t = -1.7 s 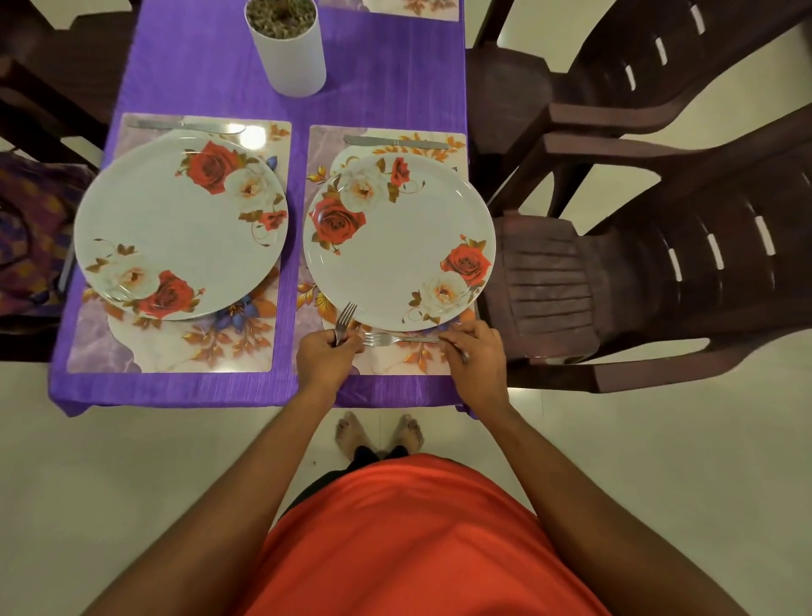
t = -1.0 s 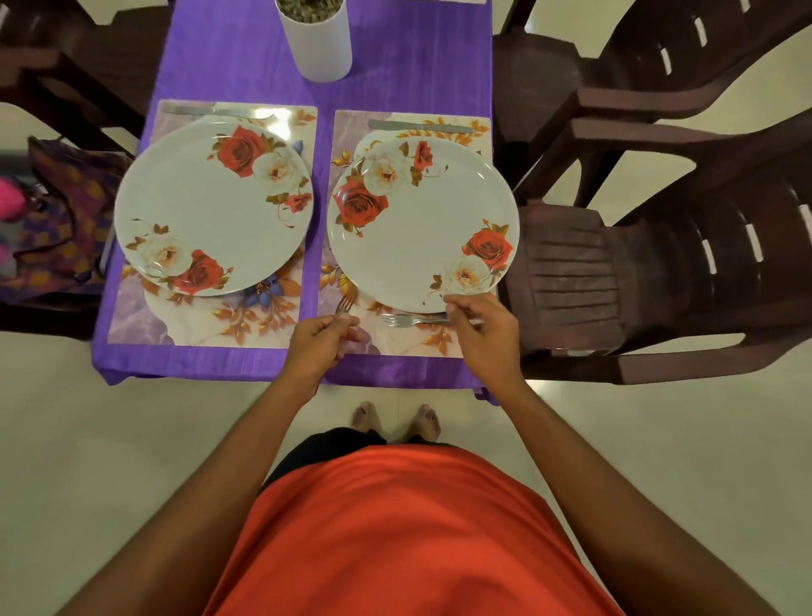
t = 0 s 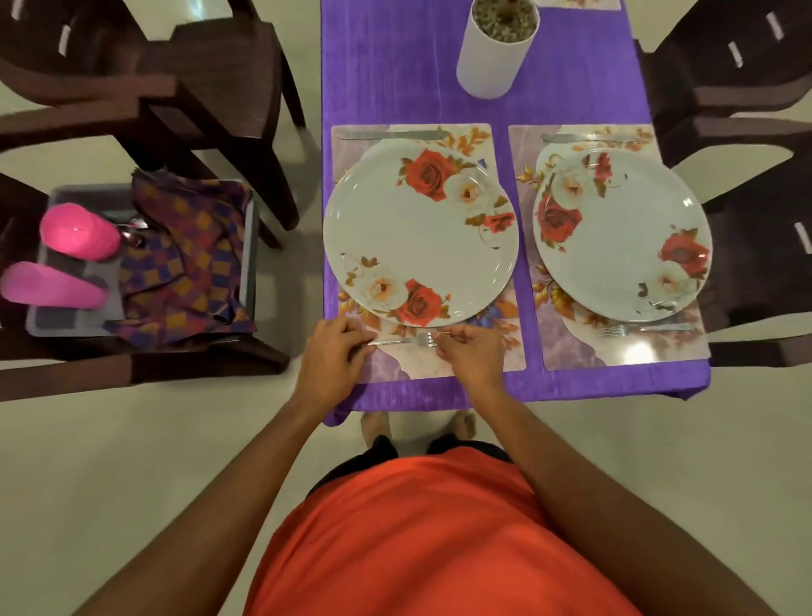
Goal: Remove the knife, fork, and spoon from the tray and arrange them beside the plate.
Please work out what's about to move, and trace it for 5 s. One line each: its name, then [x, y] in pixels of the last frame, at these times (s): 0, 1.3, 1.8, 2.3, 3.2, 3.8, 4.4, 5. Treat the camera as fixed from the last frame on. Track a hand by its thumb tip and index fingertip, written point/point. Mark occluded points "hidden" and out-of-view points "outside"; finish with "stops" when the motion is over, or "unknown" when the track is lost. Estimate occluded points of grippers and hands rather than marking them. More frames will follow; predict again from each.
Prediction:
steel spoon: [133, 230] [133, 230] [133, 230] [133, 230] [133, 230] [133, 230] [130, 226] [112, 205]
left hand: [370, 346]/[372, 335] [370, 340]/[366, 329] [370, 340]/[367, 330] [313, 328]/[318, 330] [10, 332]/[16, 334] [70, 334]/[40, 311] [70, 334]/[38, 308] outside/[5, 277]
right hand: [435, 336]/[437, 333] [450, 336]/[451, 336] [458, 336]/[452, 342] [460, 327]/[453, 331] [81, 295]/[83, 304] [121, 239]/[127, 226] [130, 233]/[128, 228] [131, 223]/[130, 231]

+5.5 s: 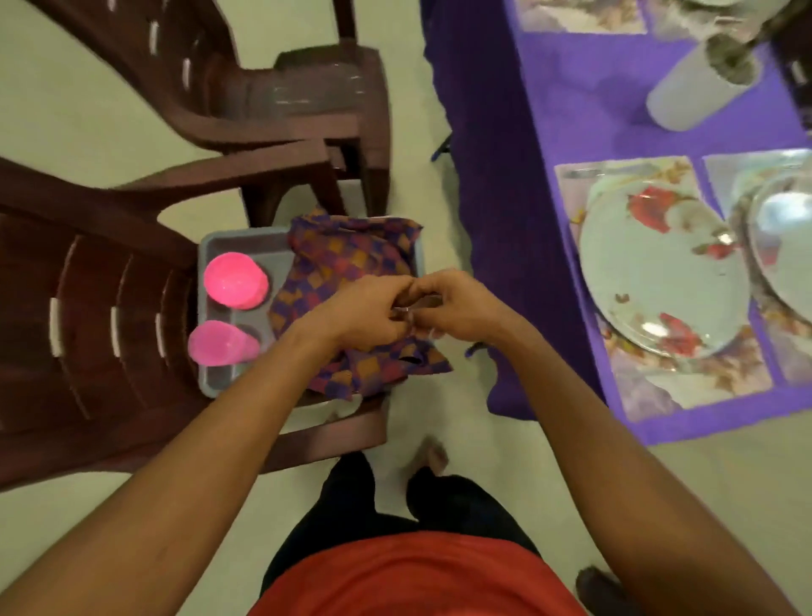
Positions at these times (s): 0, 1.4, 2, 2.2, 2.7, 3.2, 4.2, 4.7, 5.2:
steel spoon: hidden [706, 406] [685, 395] [684, 394] [695, 398] [705, 397] [725, 395] stops
steel spoon: hidden hidden hidden hidden hidden [799, 378] outside outside outside
steel spoon: [412, 309] [651, 387] [625, 382] [623, 381] [637, 377] [764, 382] outside outside outside
left hand: [412, 322]/[415, 307] [694, 390]/[641, 395] [635, 399]/[625, 391] [640, 398]/[620, 391] [662, 393]/[635, 390] [752, 390]/[766, 391] outside outside outside
right hand: [410, 319]/[408, 319] [719, 394]/[733, 406] [702, 379]/[708, 390] [702, 378]/[708, 385] [724, 379]/[724, 389] [794, 387]/[778, 389] outside outside outside

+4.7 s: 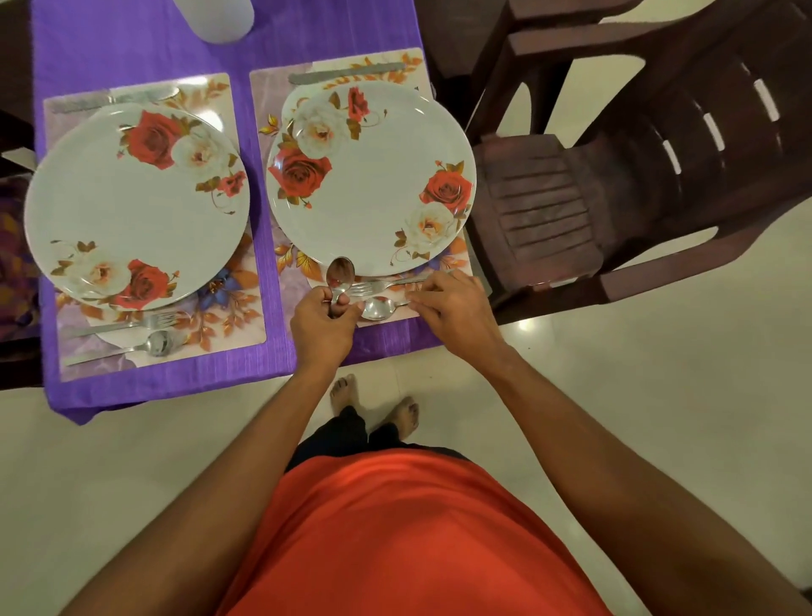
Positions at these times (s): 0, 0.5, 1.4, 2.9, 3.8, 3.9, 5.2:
steel spoon: hidden hidden hidden [323, 125] [373, 130] [405, 147] outside
steel spoon: [337, 283] [335, 282] [335, 284] [276, 82] [338, 88] [370, 107] outside
left hand: [359, 301]/[345, 302] [350, 300]/[341, 305] [353, 301]/[344, 306] [293, 92]/[293, 102] [361, 116]/[352, 104] [392, 136]/[383, 124] outside
right hand: [417, 305]/[414, 297] [410, 310]/[409, 300] [407, 308]/[405, 295] [322, 121]/[317, 115] [373, 126]/[371, 128] [406, 145]/[401, 148] outside

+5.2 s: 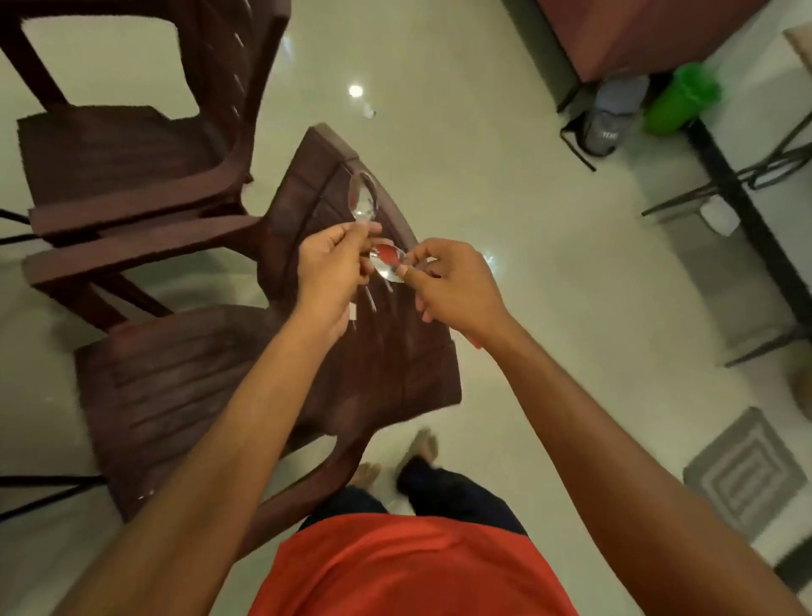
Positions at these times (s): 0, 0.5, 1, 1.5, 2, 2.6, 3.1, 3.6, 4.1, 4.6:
steel spoon: [400, 264] [431, 93] outside outside outside outside outside outside outside outside
steel spoon: [364, 225] [376, 71] outside outside outside outside outside outside outside outside
left hand: [366, 224]/[381, 230] [377, 53]/[381, 58] outside outside outside outside outside outside outside outside
right hand: [400, 262]/[405, 272] [414, 73]/[416, 80] outside outside outside outside outside outside outside outside

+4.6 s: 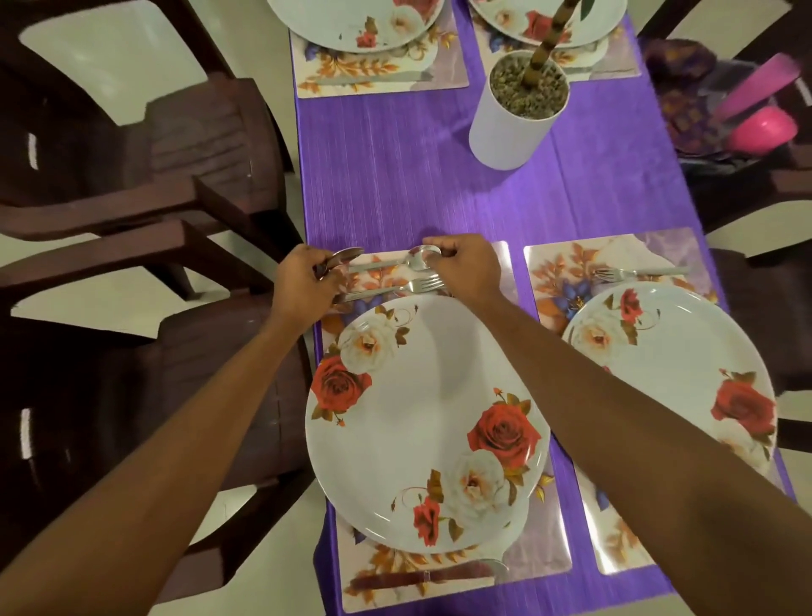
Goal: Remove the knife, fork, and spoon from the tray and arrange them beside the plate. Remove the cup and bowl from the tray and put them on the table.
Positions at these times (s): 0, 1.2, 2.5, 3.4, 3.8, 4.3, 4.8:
steel spoon: [335, 262] [465, 292] [656, 246] [661, 248] [697, 250] stops
left hand: [343, 266]/[336, 263] [441, 251]/[449, 256] [602, 241]/[599, 236] [605, 239]/[597, 234] [667, 240]/[659, 240] outside outside
right hand: [428, 250]/[425, 238] [479, 311]/[475, 307] [664, 248]/[659, 235] [669, 250]/[662, 237] [729, 260]/[718, 254] outside outside

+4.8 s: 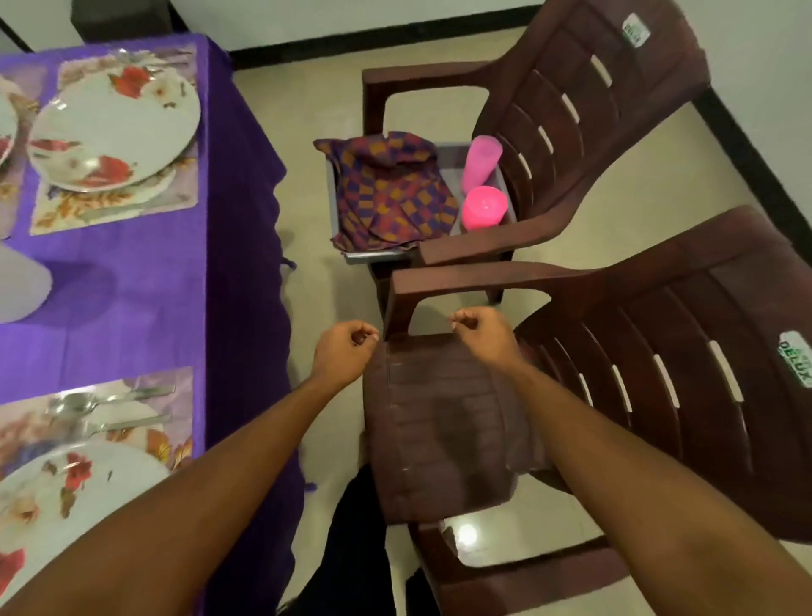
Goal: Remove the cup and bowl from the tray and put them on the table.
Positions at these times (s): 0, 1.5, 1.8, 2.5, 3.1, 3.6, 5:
stack of pink cups: [481, 164] [470, 164] [461, 157] [402, 177] [274, 320] outside outside
single pink cup: hidden hidden hidden [422, 138] [368, 200] [141, 358] outside
left hand: [374, 337]/[378, 338] [406, 239]/[403, 201] [421, 211]/[402, 189] [437, 164]/[422, 126] [317, 301]/[277, 244] outside outside
right hand: [455, 325]/[449, 321] [462, 173]/[474, 143] [451, 167]/[465, 133] [410, 118]/[416, 135] [374, 125]/[394, 164] [102, 347]/[184, 299] outside

